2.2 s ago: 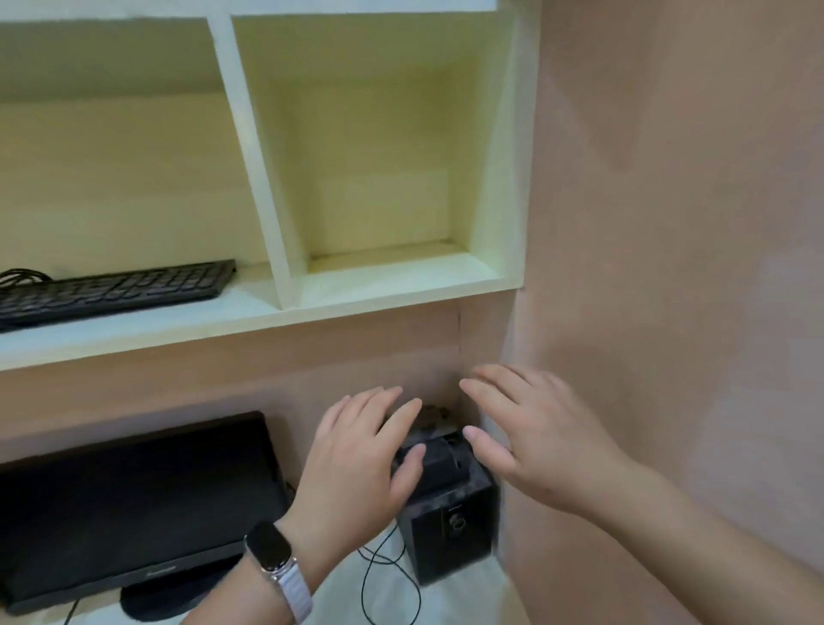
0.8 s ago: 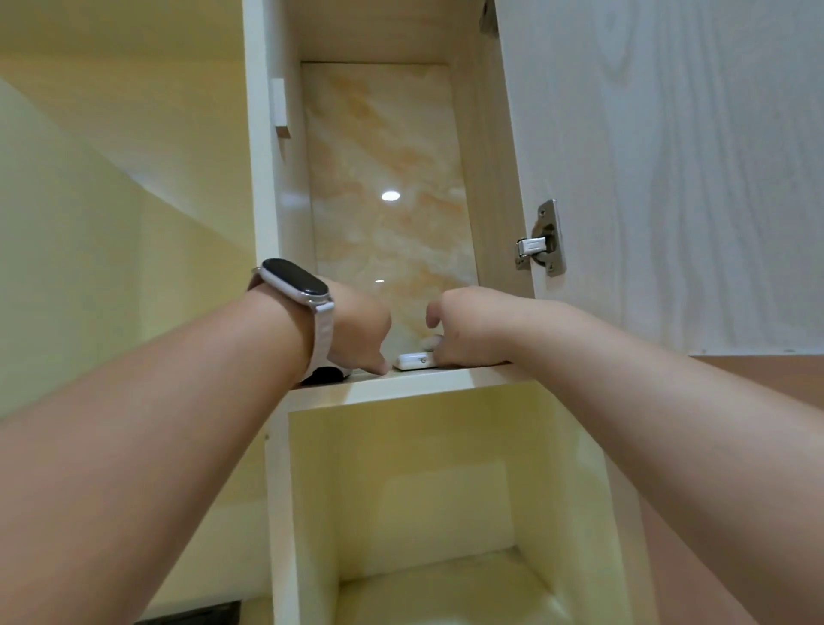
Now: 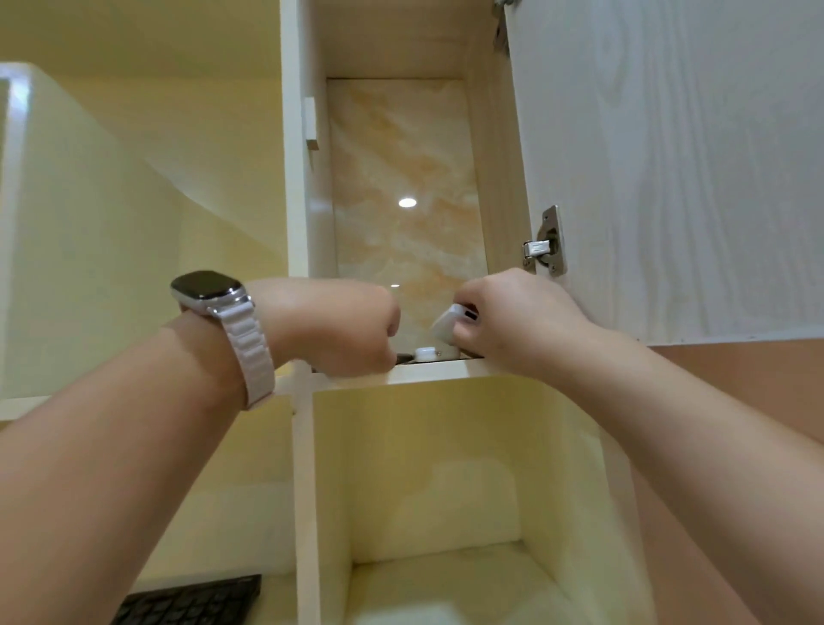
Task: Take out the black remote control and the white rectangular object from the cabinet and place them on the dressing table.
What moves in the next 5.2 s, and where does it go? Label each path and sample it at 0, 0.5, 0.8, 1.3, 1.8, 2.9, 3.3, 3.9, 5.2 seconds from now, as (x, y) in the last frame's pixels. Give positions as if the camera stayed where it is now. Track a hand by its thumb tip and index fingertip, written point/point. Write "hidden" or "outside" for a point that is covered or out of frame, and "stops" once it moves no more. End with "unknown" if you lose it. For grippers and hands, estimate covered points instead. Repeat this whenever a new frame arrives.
slim black remote with colored buttons: (399, 358) (374, 359) (348, 339) (374, 410) outside hidden hidden hidden hidden
white rectangular power bank: (453, 325) (472, 342) (502, 331) (559, 444) outside hidden hidden hidden hidden
left hand: (375, 345)/(373, 344) (337, 356)/(351, 358) (320, 360)/(325, 368) (370, 452)/(379, 420) outside unknown
right hand: (459, 308)/(479, 323) (531, 373)/(528, 355) (562, 375)/(557, 367) (534, 495)/(543, 490) outside unknown

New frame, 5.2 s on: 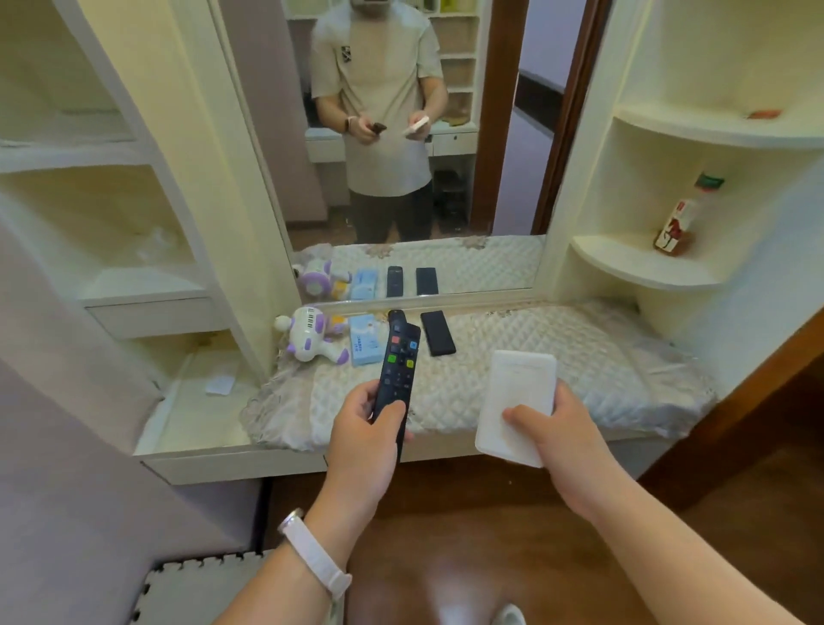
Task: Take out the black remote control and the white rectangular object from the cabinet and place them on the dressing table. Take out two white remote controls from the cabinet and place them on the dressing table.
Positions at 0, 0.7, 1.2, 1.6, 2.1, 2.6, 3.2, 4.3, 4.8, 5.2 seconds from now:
slim black remote with colored buttons: (397, 380) (504, 290) (473, 282) (465, 299) (466, 302) (482, 290) (491, 292) hidden hidden hidden
white rectangular power bank: (516, 407) (593, 308) (540, 291) (503, 303) (490, 310) (500, 304) (514, 292) hidden hidden hidden
left hand: (398, 400)/(401, 382) (490, 307)/(495, 305) (466, 300)/(470, 298) (465, 317)/(462, 316) (471, 325)/(471, 325) (482, 319)/(469, 316) (484, 351)/(464, 355) unknown
right hand: (506, 409)/(511, 379) (578, 320)/(580, 299) (535, 305)/(531, 291) (501, 317)/(499, 312) (494, 323)/(489, 323) (513, 323)/(504, 322) (505, 338)/(484, 337) outside unknown

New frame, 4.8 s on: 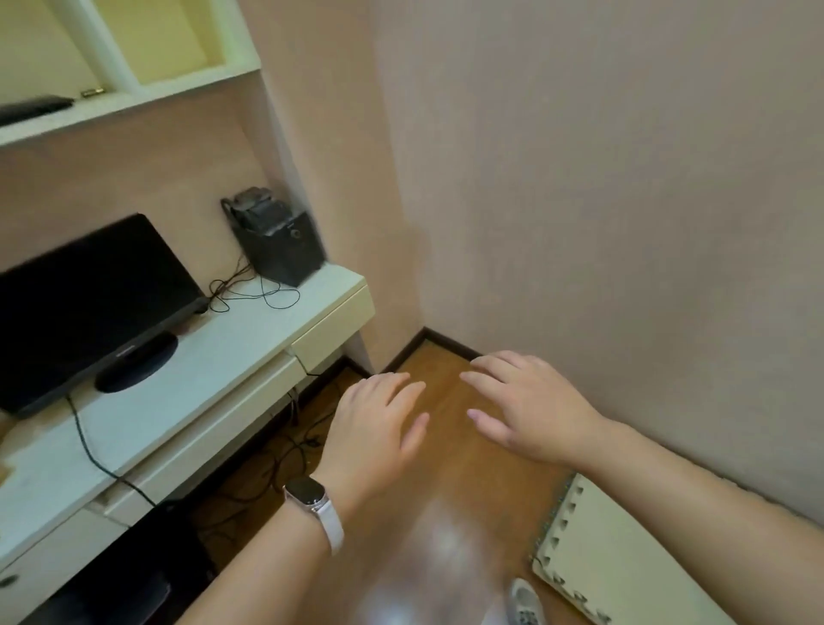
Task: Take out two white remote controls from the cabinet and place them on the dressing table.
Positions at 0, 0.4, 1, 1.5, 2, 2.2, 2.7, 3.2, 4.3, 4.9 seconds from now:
left hand: (423, 416)/(420, 391) (426, 322)/(416, 303) (338, 260)/(332, 249) (254, 203)/(253, 190) (230, 142)/(225, 130) (221, 105)/(214, 94) outside outside outside outside
right hand: (471, 414)/(469, 381) (462, 307)/(455, 288) (373, 247)/(370, 233) (276, 189)/(277, 177) (252, 126)/(252, 114) (244, 94)/(241, 82) outside outside outside outside

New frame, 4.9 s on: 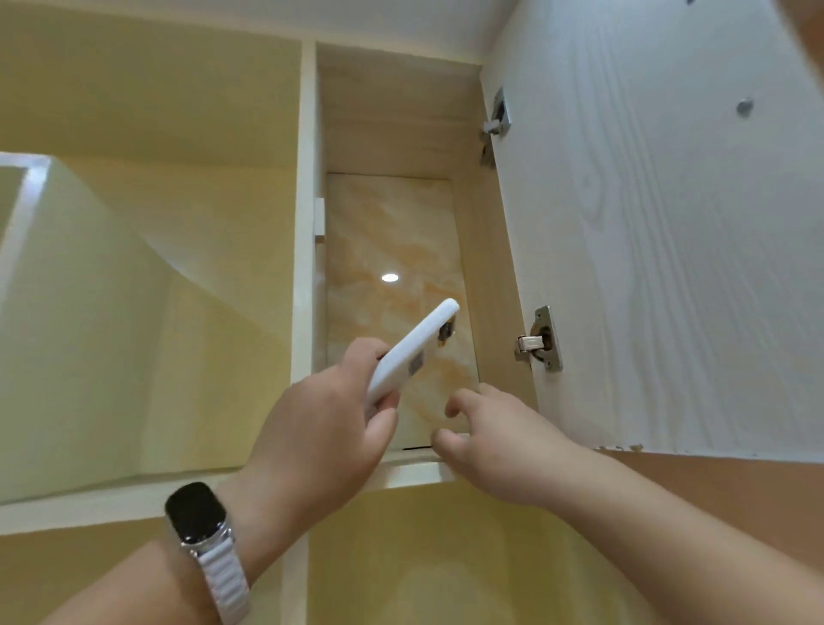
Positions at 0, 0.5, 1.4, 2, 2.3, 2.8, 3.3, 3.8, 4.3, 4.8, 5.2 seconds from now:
white remote with exposed batteries: (409, 357) (375, 356) (395, 408) outside outside outside hidden hidden hidden hidden hidden
white remote with black label: (480, 437) (459, 436) (460, 417) (616, 599) outside hidden hidden hidden hidden hidden hidden
left hand: (393, 390)/(394, 368) (373, 400)/(369, 369) (387, 448)/(377, 400) outside outside outside unknown
right hand: (433, 426)/(443, 413) (454, 437)/(480, 429) (469, 429)/(497, 436) outside outside unknown

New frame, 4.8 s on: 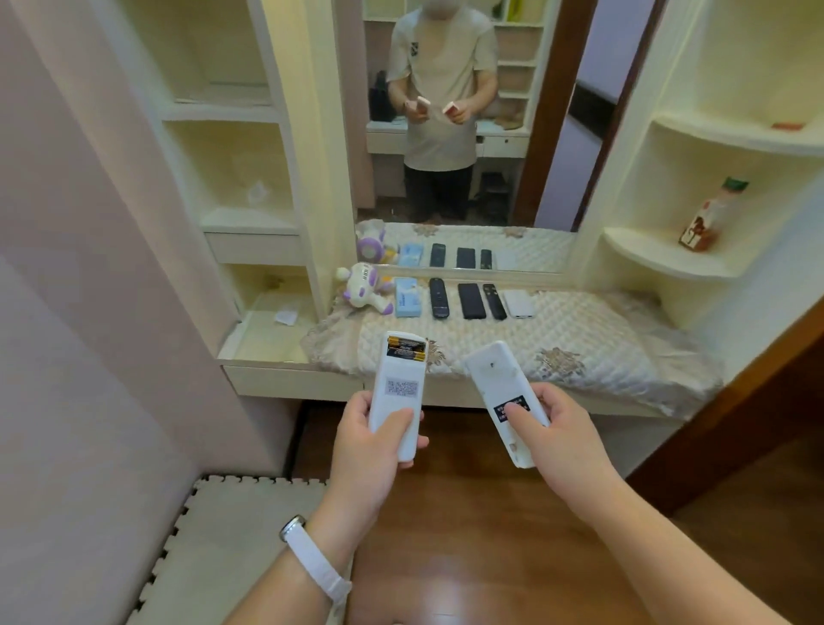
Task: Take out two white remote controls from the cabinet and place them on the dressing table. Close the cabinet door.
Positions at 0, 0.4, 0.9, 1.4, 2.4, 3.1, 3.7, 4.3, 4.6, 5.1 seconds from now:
white remote with exposed batteries: (399, 394) (447, 345) (510, 320) (549, 300) (548, 306) (548, 312) (546, 307) (546, 307) hidden hidden
white remote with black label: (509, 403) (527, 351) (594, 324) (639, 297) (585, 297) (576, 305) (578, 305) (578, 305) hidden hidden
left hand: (404, 408)/(399, 396) (446, 341)/(440, 329) (523, 311)/(519, 308) (574, 289)/(569, 284) (555, 291)/(554, 293) (553, 299)/(544, 302) (553, 301)/(531, 302) (530, 368)/(506, 366) (494, 465)/(462, 462) outside
right hand: (508, 403)/(505, 398) (523, 348)/(522, 343) (595, 318)/(594, 317) (641, 293)/(641, 290) (587, 295)/(586, 290) (584, 300)/(580, 301) (564, 300)/(552, 296) (546, 348)/(521, 343) (510, 432)/(477, 421) outside

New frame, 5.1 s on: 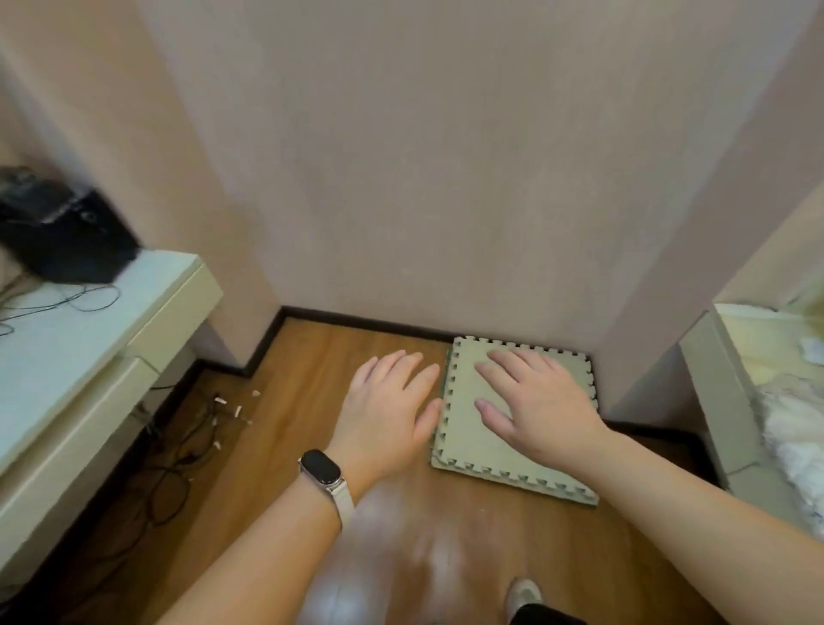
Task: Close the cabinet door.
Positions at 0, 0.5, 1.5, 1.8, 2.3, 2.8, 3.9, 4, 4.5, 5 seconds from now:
left hand: (433, 402)/(429, 373) (337, 308)/(329, 292) (147, 202)/(133, 189) (90, 172)/(79, 160) (30, 97)/(14, 82) outside outside outside outside outside
right hand: (482, 402)/(487, 372) (379, 295)/(379, 280) (182, 179)/(184, 171) (129, 150)/(134, 140) (70, 85)/(75, 76) outside outside outside outside outside

